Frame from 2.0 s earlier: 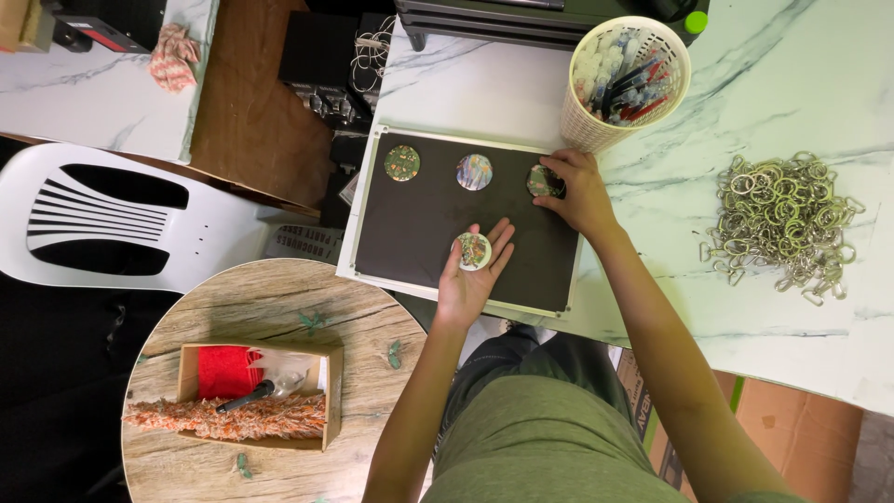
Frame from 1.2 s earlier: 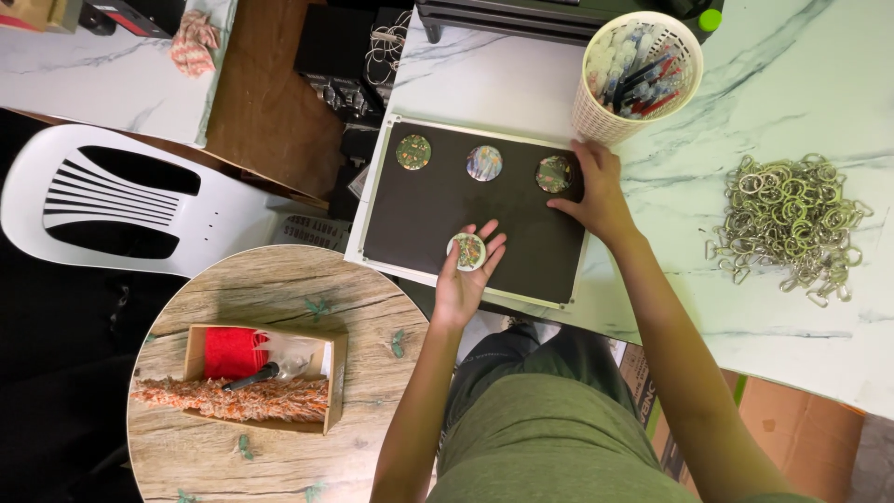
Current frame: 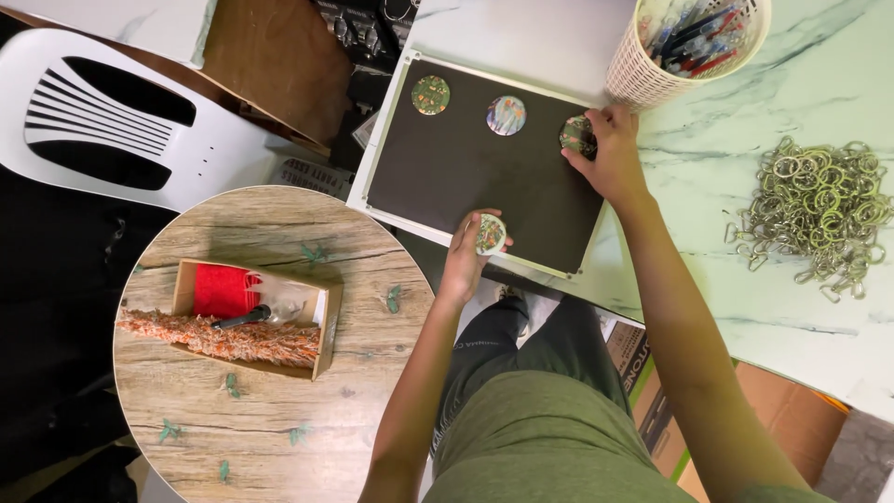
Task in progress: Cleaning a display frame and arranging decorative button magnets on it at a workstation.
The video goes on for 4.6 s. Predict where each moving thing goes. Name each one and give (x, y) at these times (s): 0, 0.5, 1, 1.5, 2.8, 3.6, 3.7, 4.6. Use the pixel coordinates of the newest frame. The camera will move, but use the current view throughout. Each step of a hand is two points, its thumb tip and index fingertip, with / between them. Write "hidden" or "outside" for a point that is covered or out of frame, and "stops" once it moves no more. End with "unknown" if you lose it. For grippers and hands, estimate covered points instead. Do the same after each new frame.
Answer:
dark green and purple button magnet: (577, 136) (587, 151) (597, 166) stops
light blue button magnet: (506, 115) (506, 115) (511, 114) (498, 118) (529, 153) stops
white illustrated button magnet: (487, 233) (492, 236) (492, 234) (477, 230) (447, 179) (442, 178) (443, 176) (426, 205)
left hand: (474, 215)/(498, 215) (478, 217)/(502, 217) (476, 214)/(501, 213) (449, 210)/(491, 211) (430, 212)/(434, 202) (438, 213)/(434, 202) (439, 212)/(435, 201) (502, 231)/(507, 221)
right hand: (568, 153)/(588, 113) (544, 154)/(568, 108) (504, 143)/(512, 92) (490, 156)/(498, 101) (447, 199)/(451, 162) (441, 195)/(442, 162) (442, 194)/(442, 162) (550, 237)/(559, 192)

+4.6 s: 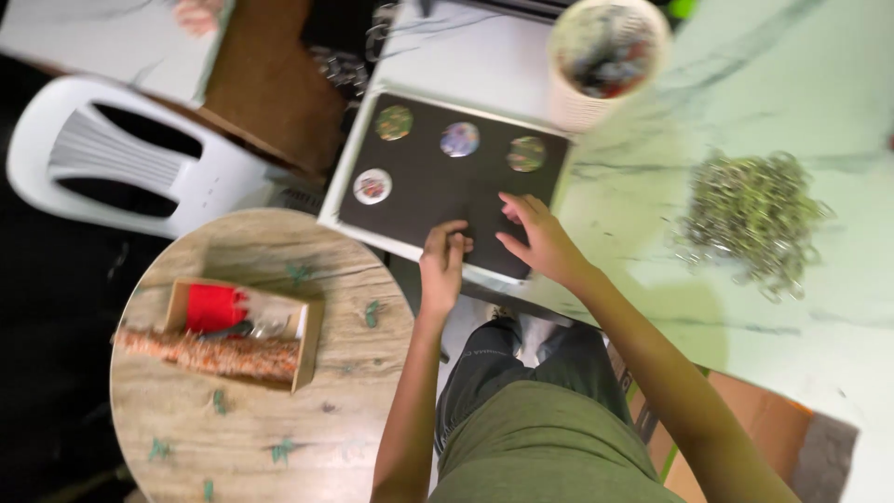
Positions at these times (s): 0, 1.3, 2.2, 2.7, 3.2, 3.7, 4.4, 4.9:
navy K-pop lettering button magnet: hidden outside (843, 369) (631, 295) (493, 272) (459, 284) (455, 273) (458, 256)
pink button magnet: hidden outside outside (638, 291) (472, 277) (432, 299) (429, 296) (413, 300)
left hand: (455, 234)/(460, 225) outside (879, 358)/(892, 374) (620, 274)/(634, 285) (458, 272)/(475, 267) (419, 289)/(434, 281) (418, 286)/(433, 279) (399, 294)/(418, 277)
right hand: (499, 236)/(502, 194) outside outside (644, 322)/(653, 270) (485, 312)/(499, 256) (466, 311)/(453, 266) (450, 301)/(453, 255) (458, 279)/(455, 242)

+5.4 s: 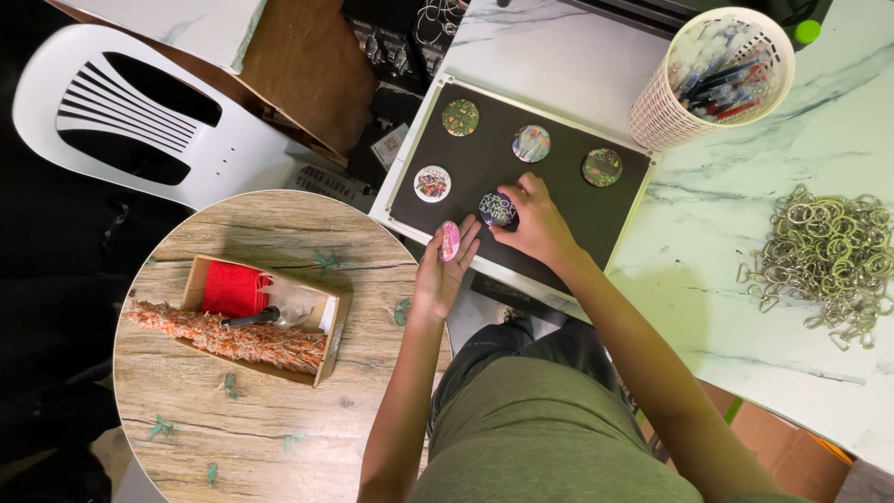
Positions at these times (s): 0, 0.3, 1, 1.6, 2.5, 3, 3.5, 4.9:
pink button magnet: (450, 240) (451, 240) (451, 235) (498, 222) (561, 253) (575, 211) (573, 212) (577, 223)
left hand: (438, 230)/(459, 219) (439, 228)/(461, 218) (440, 225)/(460, 215) (487, 223)/(504, 210) (564, 260)/(562, 238) (547, 249)/(550, 234) (544, 247)/(548, 236) (556, 287)/(567, 252)
right hand: (493, 228)/(500, 192) (496, 228)/(504, 191) (495, 223)/(501, 183) (535, 244)/(534, 201) (562, 272)/(573, 228) (566, 232)/(588, 196) (566, 233)/(583, 196) (569, 239)/(586, 207)

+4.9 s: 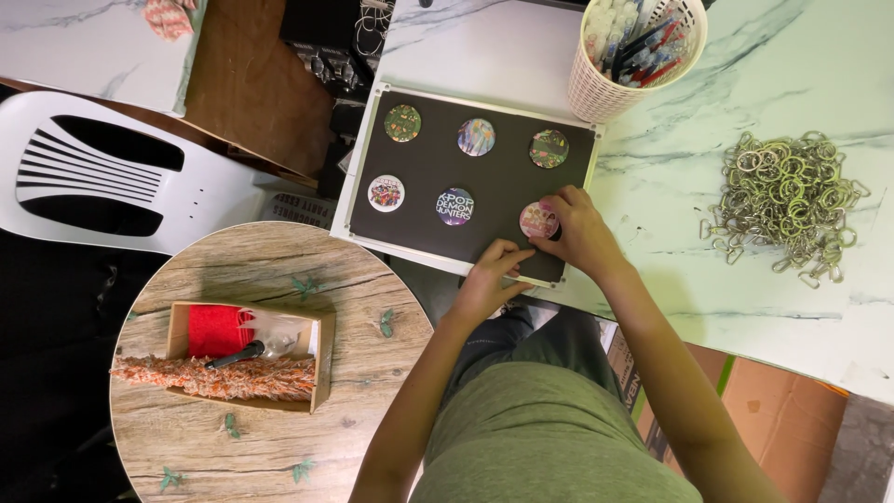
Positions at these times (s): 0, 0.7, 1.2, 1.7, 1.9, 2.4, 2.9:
black display board with white frame: (468, 184) (468, 184) (468, 184) (468, 184) (468, 184) (448, 236) (495, 251)
dark green and purple button magnet: (548, 148) (548, 148) (548, 148) (548, 148) (548, 148) (519, 190) (594, 197)
light blue button magnet: (476, 137) (476, 137) (476, 137) (476, 137) (476, 137) (450, 187) (495, 195)
white illustrated button magnet: (386, 193) (386, 193) (386, 193) (386, 193) (386, 193) (373, 243) (403, 274)
navy K-pop lettering button magnet: (454, 207) (454, 207) (454, 207) (454, 207) (454, 207) (441, 248) (486, 275)
pink button magnet: (539, 221) (540, 214) (543, 215) (525, 236) (525, 236) (524, 250) (589, 271)
left hand: (529, 288)/(533, 252) (533, 283)/(537, 248) (536, 283)/(539, 247) (419, 231)/(400, 205) (405, 226)/(367, 204) (361, 226)/(352, 228) (385, 244)/(391, 249)
right hand: (533, 238)/(543, 205) (534, 234)/(547, 198) (538, 235)/(548, 199) (547, 254)/(575, 216) (542, 252)/(569, 218) (560, 237)/(582, 219) (647, 244)/(657, 226)

